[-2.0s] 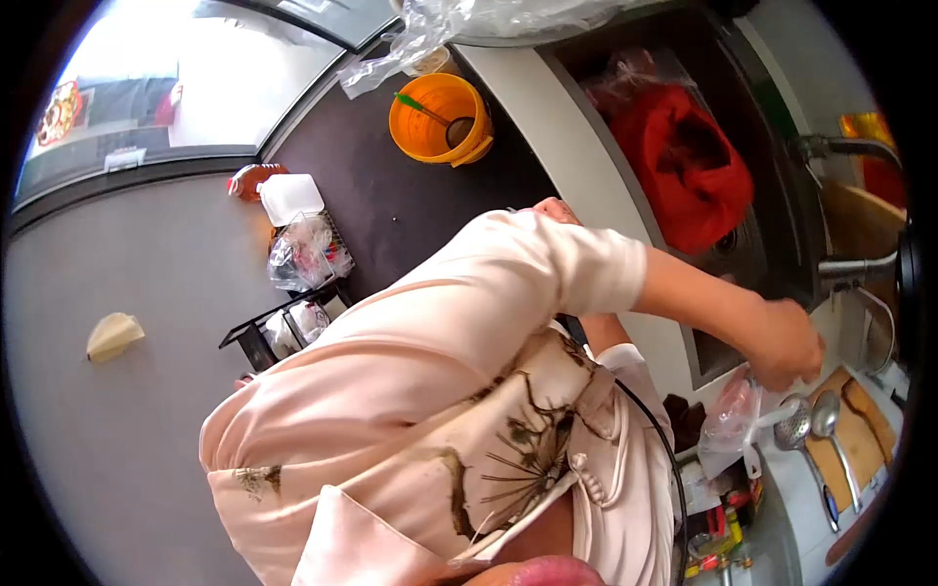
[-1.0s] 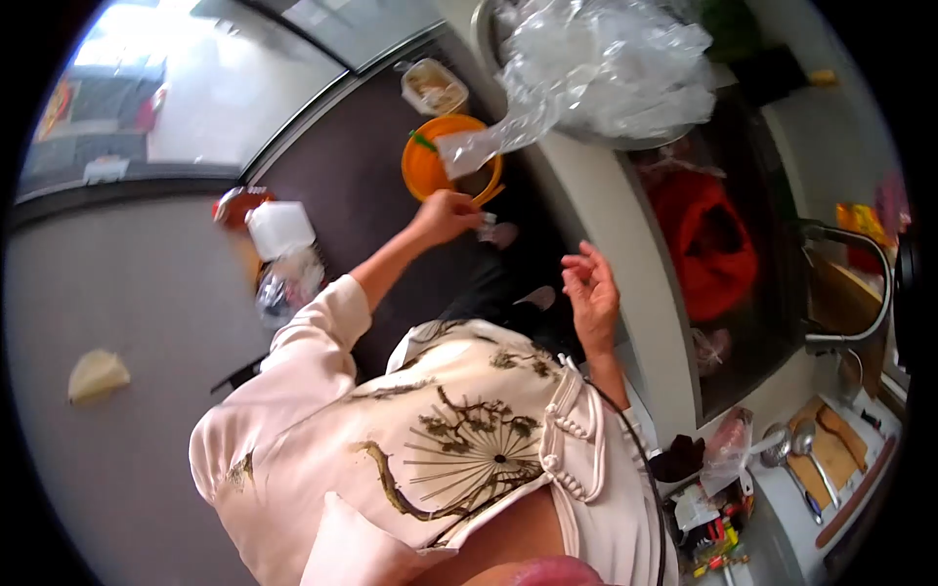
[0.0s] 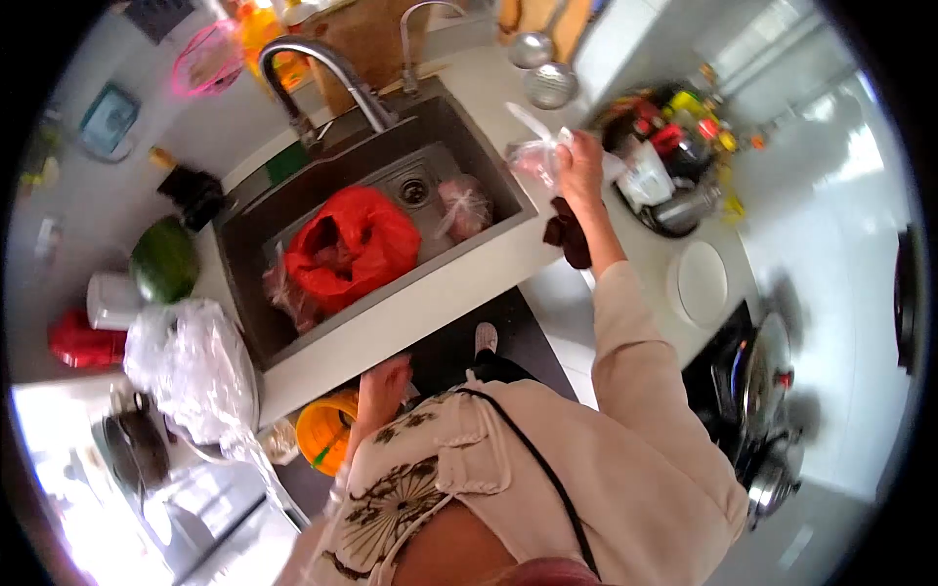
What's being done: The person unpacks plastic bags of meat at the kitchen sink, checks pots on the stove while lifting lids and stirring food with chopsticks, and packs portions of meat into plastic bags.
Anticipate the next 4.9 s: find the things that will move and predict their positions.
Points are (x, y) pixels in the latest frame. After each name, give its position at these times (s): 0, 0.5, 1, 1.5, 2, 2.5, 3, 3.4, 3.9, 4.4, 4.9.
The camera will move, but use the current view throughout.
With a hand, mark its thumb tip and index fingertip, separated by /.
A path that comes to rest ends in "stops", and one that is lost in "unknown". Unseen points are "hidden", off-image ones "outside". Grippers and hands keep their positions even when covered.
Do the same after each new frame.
clear plastic bag of meat: (545, 158) (574, 182) (551, 187) (549, 175) (552, 168) (553, 175) (561, 177) (551, 160) (525, 163) (461, 182) (428, 162)
left hand: (402, 373)/(405, 364) (547, 161)/(546, 147) (542, 144)/(537, 157) (539, 135)/(543, 131) (552, 135)/(564, 128) (555, 141)/(558, 141) (555, 157)/(558, 126) (541, 169)/(530, 126) (522, 158)/(512, 135) (461, 180)/(457, 166) (421, 147)/(406, 153)
right hand: (562, 149)/(571, 133) (581, 150)/(574, 145) (539, 159)/(531, 147) (559, 140)/(554, 144) (562, 136)/(564, 129) (570, 137)/(575, 131) (570, 171)/(576, 146) (556, 150)/(561, 142) (529, 145)/(532, 131) (456, 153)/(454, 136) (544, 225)/(543, 208)

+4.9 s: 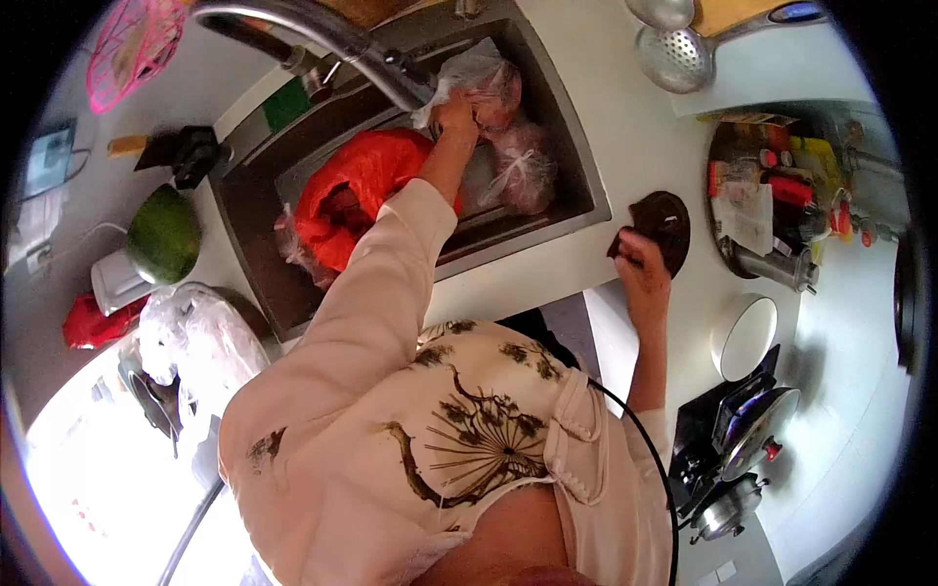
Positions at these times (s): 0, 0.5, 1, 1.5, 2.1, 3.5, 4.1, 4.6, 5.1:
clear plastic bag of meat: (481, 91) (479, 94) (467, 105) (465, 107) (465, 118) stops
left hand: (473, 83)/(452, 82) (459, 86)/(466, 88) (441, 98)/(442, 96) (491, 138)/(477, 112) (531, 154)/(551, 146) (566, 321)/(588, 310) (587, 353)/(604, 342) (572, 368)/(591, 361) (573, 365)/(591, 357)
right hand: (619, 261)/(624, 237) (605, 303)/(606, 283) (581, 307)/(583, 287) (594, 303)/(597, 285) (604, 313)/(608, 298) outside unknown

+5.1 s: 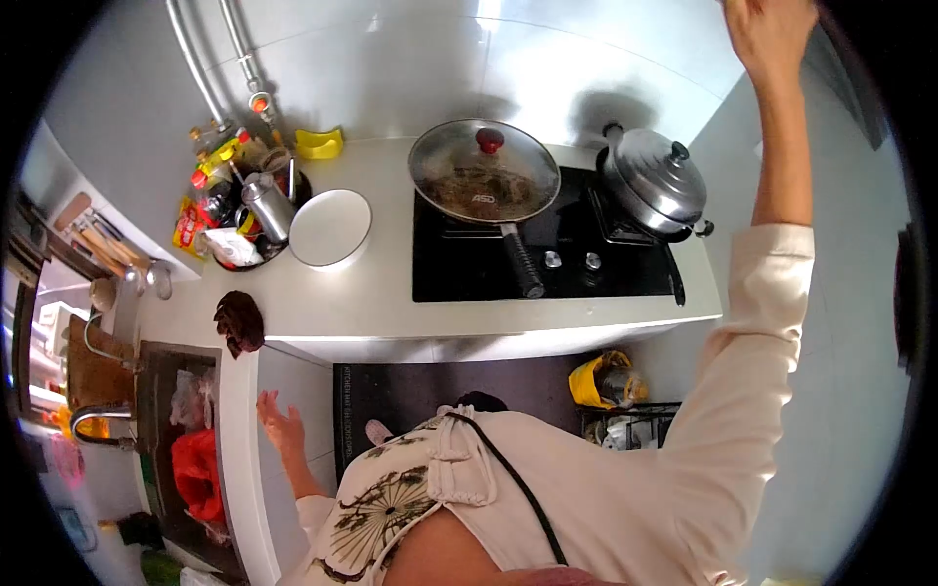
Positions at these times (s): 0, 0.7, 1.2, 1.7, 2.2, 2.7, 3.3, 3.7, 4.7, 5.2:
steel steamer lid with black knob: (661, 174) (661, 174) (661, 174) (661, 174) (659, 175) (676, 145) (488, 162) stops
left hand: (287, 408)/(273, 392) (273, 439)/(259, 425) (258, 395)/(248, 380) (298, 373)/(291, 356) (377, 407)/(370, 394) (365, 420)/(359, 407) (327, 435)/(323, 424) (329, 417)/(327, 403) (378, 406)/(376, 392) (372, 409)/(368, 398)

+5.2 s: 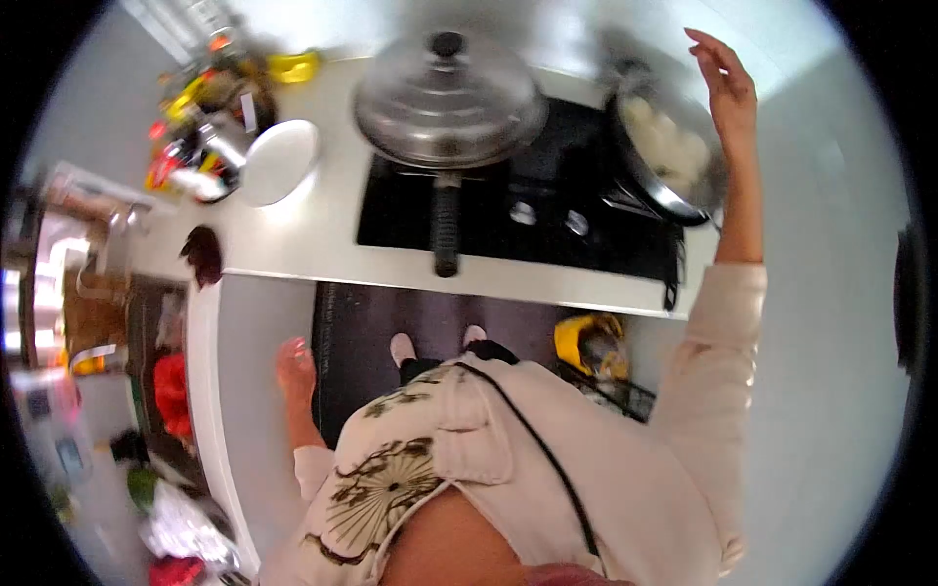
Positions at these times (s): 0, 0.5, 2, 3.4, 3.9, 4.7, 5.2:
steel steamer lid with black knob: (447, 97) (435, 94) (677, 141) (623, 127) stops
glass pan lid with red knob: (450, 161) (450, 161) (450, 161) (450, 161) (450, 161) (441, 105) (480, 87)
silver stove knob: (576, 223) (576, 223) (576, 223) (551, 203) hidden hidden (571, 222)
left hand: (304, 351)/(300, 340) (290, 367)/(287, 359) (322, 338)/(320, 326) (282, 353)/(279, 342) (258, 343)/(256, 333) (245, 345)/(242, 335) (246, 379)/(244, 369)
right hand: (692, 57)/(681, 37) (422, 54)/(442, 35) (700, 105)/(717, 83) (521, 221)/(534, 196) (512, 212)/(526, 189) (431, 74)/(456, 43) (471, 21)/(494, 16)

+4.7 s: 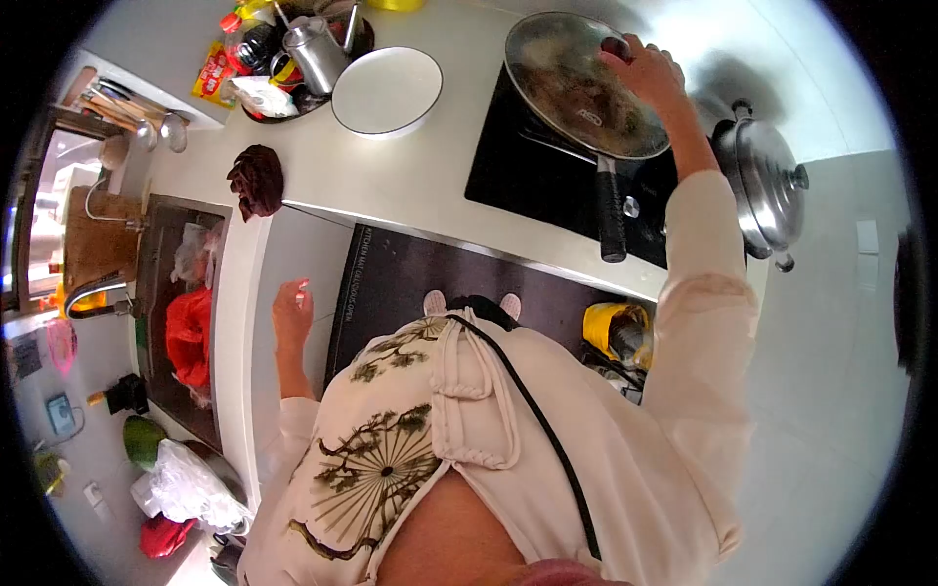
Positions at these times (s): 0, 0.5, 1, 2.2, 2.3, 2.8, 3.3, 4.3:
glass pan lid with red knob: (588, 85) (624, 80) (792, 128) (743, 78) (737, 71) (695, 49) (777, 99) (559, 101)
left hand: (305, 292)/(304, 281) (298, 332)/(297, 319) (308, 311)/(308, 301) (310, 312)/(310, 301) (310, 310)/(310, 300) (304, 310)/(304, 298) (260, 284)/(267, 279) (249, 183)/(221, 164)
right hand: (606, 58)/(630, 38) (650, 25)/(662, 26) (804, 128)/(797, 133) (758, 90)/(746, 83) (754, 84)/(744, 80) (726, 61)/(715, 58) (751, 109)/(759, 110) (496, 103)/(477, 119)

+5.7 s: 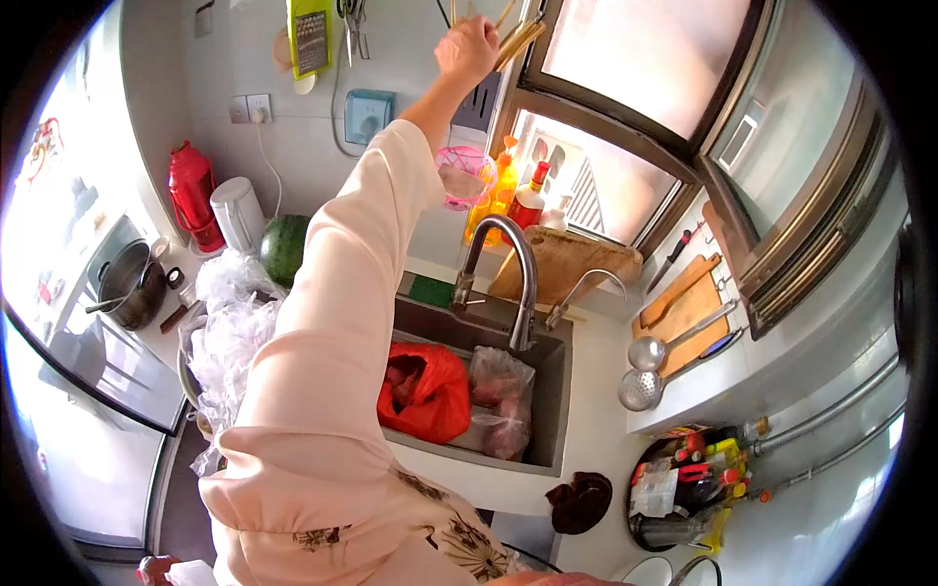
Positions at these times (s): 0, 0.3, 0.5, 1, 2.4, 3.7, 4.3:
glass pan lid with red knob: (698, 573) outside outside hidden hidden hidden hidden
wooden chopsticks: (495, 26) (537, 213) (554, 408) outside outside outside outside
left hand: (491, 31)/(490, 27) (541, 40)/(543, 43) (578, 369)/(595, 342) outside outside outside outside
right hand: (682, 553)/(676, 544) outside outside unknown

